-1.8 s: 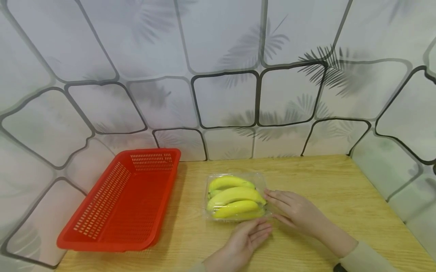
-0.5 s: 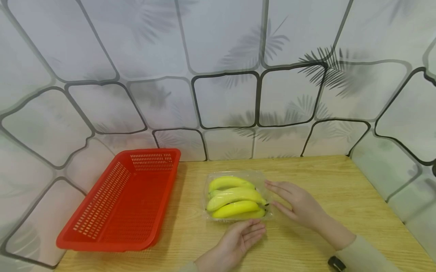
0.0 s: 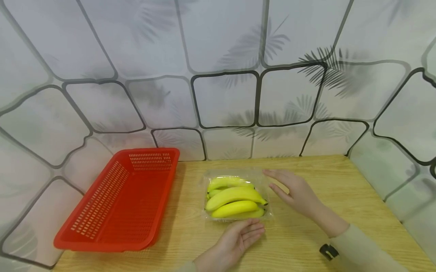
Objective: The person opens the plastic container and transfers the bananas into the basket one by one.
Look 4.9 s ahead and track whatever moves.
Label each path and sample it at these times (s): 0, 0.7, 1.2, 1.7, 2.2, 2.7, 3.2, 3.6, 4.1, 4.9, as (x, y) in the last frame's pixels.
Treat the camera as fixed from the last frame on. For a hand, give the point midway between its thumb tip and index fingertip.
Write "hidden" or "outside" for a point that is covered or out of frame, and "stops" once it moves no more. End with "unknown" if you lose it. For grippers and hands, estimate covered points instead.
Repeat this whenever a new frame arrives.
clear plastic clamshell container: (236, 194) (236, 191) (236, 188) (235, 185) (235, 184) (235, 184) (235, 184) (236, 184) (237, 186) (238, 187)
left hand: (256, 220) (256, 220) (256, 220) (256, 219) (256, 219) (256, 219) (255, 220) (255, 221) (257, 223) (260, 227)
right hand: (266, 177) (265, 159) (262, 153) (260, 148) (262, 156) (266, 164) (265, 177) (263, 188) (264, 195) (267, 199)

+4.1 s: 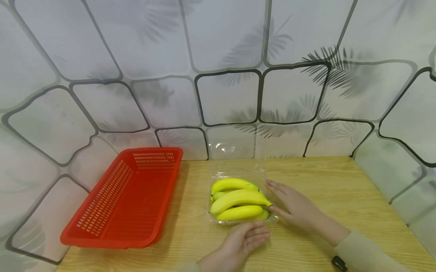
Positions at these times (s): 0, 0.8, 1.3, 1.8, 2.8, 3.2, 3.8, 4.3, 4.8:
left hand: (260, 223) (263, 227) (267, 227) (260, 213) (237, 193) (231, 189) (227, 187) (227, 192) (232, 198)

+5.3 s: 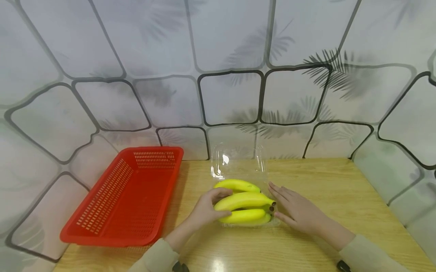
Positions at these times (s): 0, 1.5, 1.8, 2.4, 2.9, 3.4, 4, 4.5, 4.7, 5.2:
long yellow banana: (244, 199) (242, 203) (241, 204) (239, 203) (236, 202) (228, 197) (208, 192) (183, 187) (174, 186) (153, 191)
left hand: (232, 202) (232, 202) (231, 205) (228, 199) (224, 196) (214, 190) (192, 185) (167, 182) (159, 182) (133, 186)

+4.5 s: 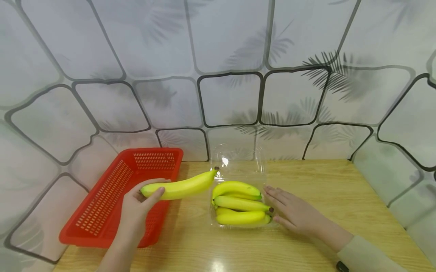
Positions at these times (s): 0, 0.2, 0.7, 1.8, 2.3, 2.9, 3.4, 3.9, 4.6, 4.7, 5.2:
long yellow banana: (181, 189) (171, 188) (149, 192) (137, 204) (138, 207) (131, 216) stops
left hand: (167, 183) (158, 183) (132, 187) (123, 197) (127, 199) (126, 198) (130, 193) (143, 190) (165, 191) (168, 192) (179, 196)

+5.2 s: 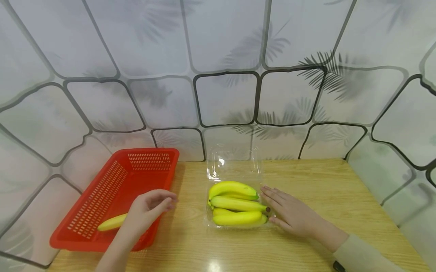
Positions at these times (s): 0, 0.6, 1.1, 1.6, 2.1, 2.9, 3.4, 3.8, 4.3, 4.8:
left hand: (175, 197) (187, 199) (194, 200) (203, 201) (210, 202) (216, 200) (215, 191) (216, 188) (219, 187) (220, 188)

